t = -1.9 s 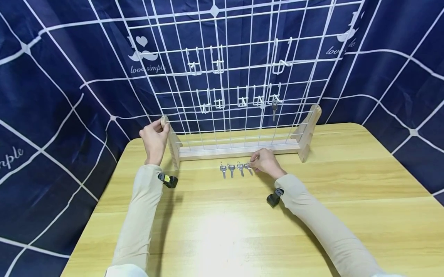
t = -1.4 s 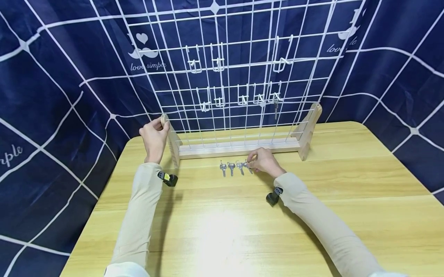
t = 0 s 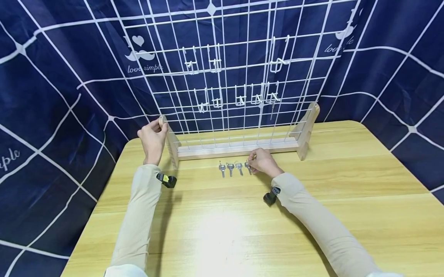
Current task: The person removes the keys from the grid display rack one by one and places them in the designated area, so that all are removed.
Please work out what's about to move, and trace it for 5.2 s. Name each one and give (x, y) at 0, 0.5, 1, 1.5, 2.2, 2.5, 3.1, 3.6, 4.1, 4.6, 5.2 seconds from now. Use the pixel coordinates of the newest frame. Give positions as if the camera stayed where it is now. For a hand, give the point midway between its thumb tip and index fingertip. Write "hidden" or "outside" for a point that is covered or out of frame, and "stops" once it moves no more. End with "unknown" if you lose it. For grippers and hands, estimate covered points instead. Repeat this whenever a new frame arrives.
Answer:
right hand: (256, 164) (255, 163) (254, 165) (256, 162) (279, 114) (278, 106) (281, 101) (284, 101) (286, 103) (287, 103) (289, 103)

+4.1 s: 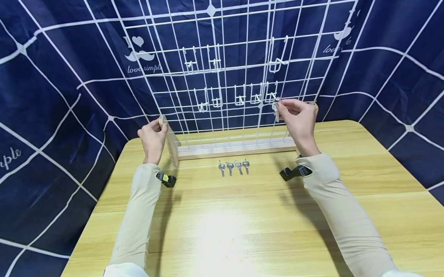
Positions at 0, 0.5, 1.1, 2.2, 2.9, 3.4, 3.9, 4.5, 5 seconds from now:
silver key with small ring: (275, 109) (277, 109) (278, 110) (277, 121) (275, 132) (273, 139) (267, 146) (259, 159) (255, 165)
right hand: (285, 102) (286, 102) (288, 102) (287, 114) (285, 126) (282, 134) (276, 142) (267, 156) (261, 162)

